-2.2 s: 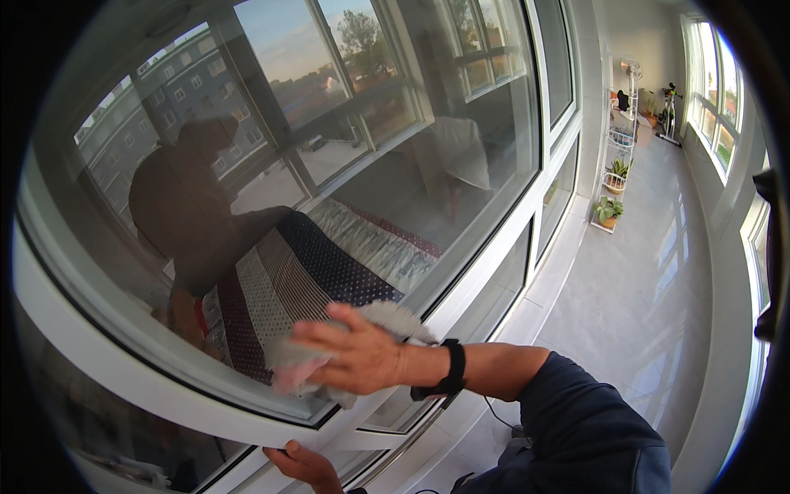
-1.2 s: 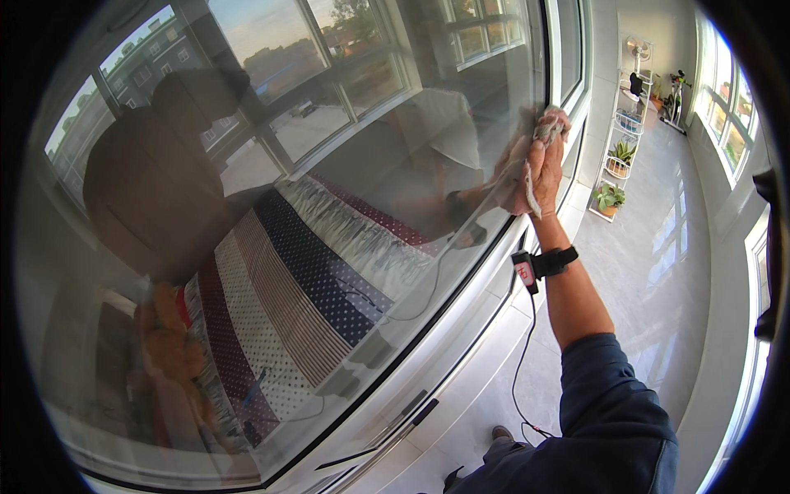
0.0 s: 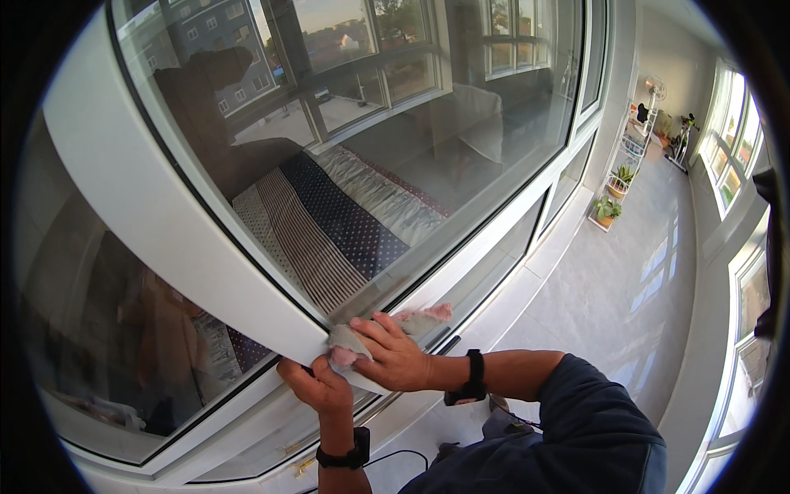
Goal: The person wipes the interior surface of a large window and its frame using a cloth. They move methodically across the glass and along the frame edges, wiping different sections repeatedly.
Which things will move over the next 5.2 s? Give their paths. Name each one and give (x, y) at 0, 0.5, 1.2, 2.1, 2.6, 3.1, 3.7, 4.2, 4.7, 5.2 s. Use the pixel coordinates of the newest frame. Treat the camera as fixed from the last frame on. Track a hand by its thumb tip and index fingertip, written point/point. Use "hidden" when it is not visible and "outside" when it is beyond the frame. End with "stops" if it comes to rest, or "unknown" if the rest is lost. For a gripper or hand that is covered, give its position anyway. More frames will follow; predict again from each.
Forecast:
pink and grey cleaning cloth: (377, 336) (358, 344) (340, 275) hidden (81, 84) (172, 259) (334, 361) (327, 367) (317, 376) (326, 369)
left hand: (312, 359)/(295, 345) (312, 360)/(291, 348) (344, 323)/(321, 286) unknown
right hand: (361, 365)/(351, 358) (369, 346)/(351, 340) (393, 302)/(363, 274) (468, 253)/(466, 251) (468, 255)/(466, 252) (469, 249)/(465, 248) (468, 247)/(465, 246) (471, 236)/(468, 234) (472, 241)/(470, 240) (469, 250)/(467, 245)

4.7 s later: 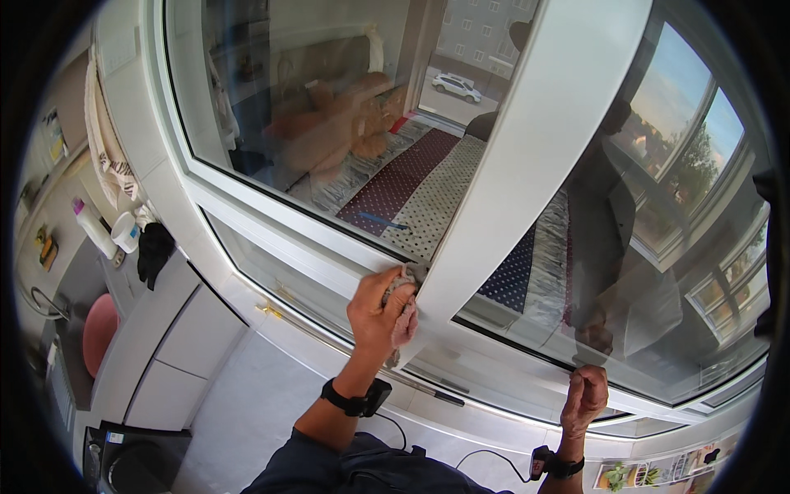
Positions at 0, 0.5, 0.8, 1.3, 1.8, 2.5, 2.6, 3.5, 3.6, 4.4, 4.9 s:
pink and grey cleaning cloth: (404, 303) (414, 307) (430, 267) outside hidden (427, 248) (429, 268) (305, 220) (282, 206) (202, 173) (275, 198)
left hand: (407, 287)/(404, 269) (399, 286)/(407, 262) (420, 229)/(431, 207) unknown
right hand: (578, 376)/(579, 374) (572, 378)/(575, 374) (572, 379)/(575, 374) (571, 378)/(572, 373) (569, 377)/(569, 377) (592, 379)/(588, 381) (593, 380)/(589, 382) (609, 377)/(608, 374) (609, 378)/(608, 376) (607, 377)/(610, 374) (592, 370)/(600, 372)

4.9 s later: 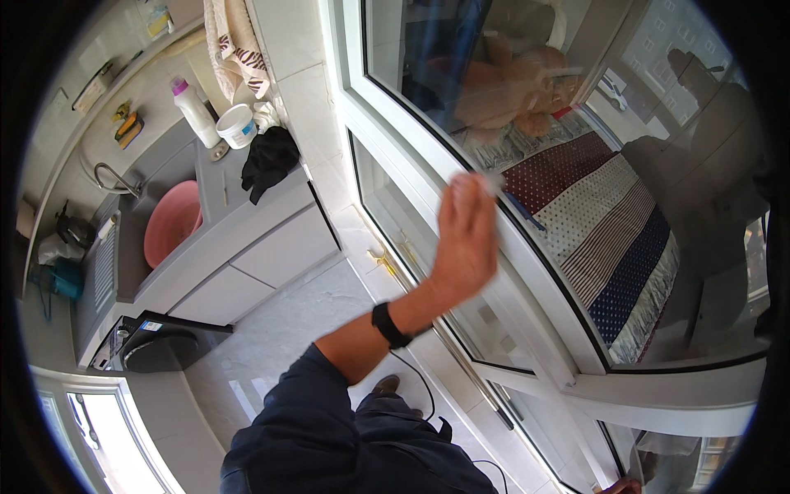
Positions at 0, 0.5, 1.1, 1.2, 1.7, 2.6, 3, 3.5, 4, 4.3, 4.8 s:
pink and grey cleaning cloth: (481, 188) (555, 332) (524, 290) (517, 284) (377, 124) (358, 142) (467, 278) (554, 403) (502, 324) (543, 384) (495, 370)
left hand: (484, 229)/(489, 191) (562, 381)/(585, 372) (524, 337)/(546, 333) (518, 327)/(539, 321) (388, 135)/(382, 115) (375, 143)/(372, 130) (477, 292)/(468, 258) (546, 408)/(561, 400) (508, 328)/(509, 317) (534, 388)/(553, 382) (504, 401)/(508, 397)

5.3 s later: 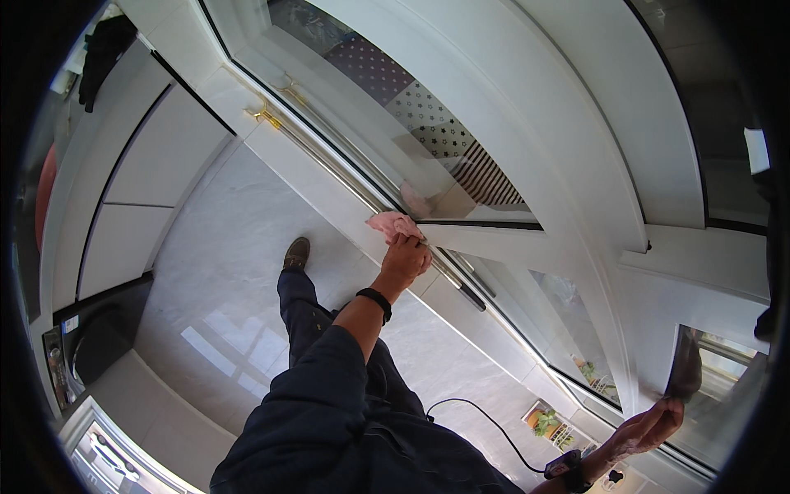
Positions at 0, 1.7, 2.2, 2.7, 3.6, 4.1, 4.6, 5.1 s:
pink and grey cleaning cloth: (396, 227) hidden hidden hidden hidden outside (229, 68) (225, 69)
right hand: (668, 406)/(675, 400) (658, 371)/(651, 381) unknown

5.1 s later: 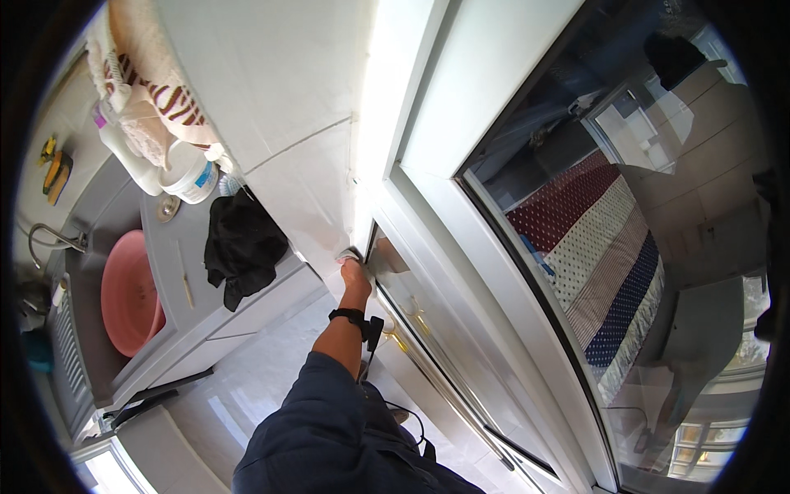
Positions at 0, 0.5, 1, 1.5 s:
pink and grey cleaning cloth: (349, 257) (361, 199) (525, 422) (424, 453)
left hand: (342, 250)/(356, 250) (355, 197)/(375, 198) (504, 408)/(515, 393) (436, 443)/(438, 440)

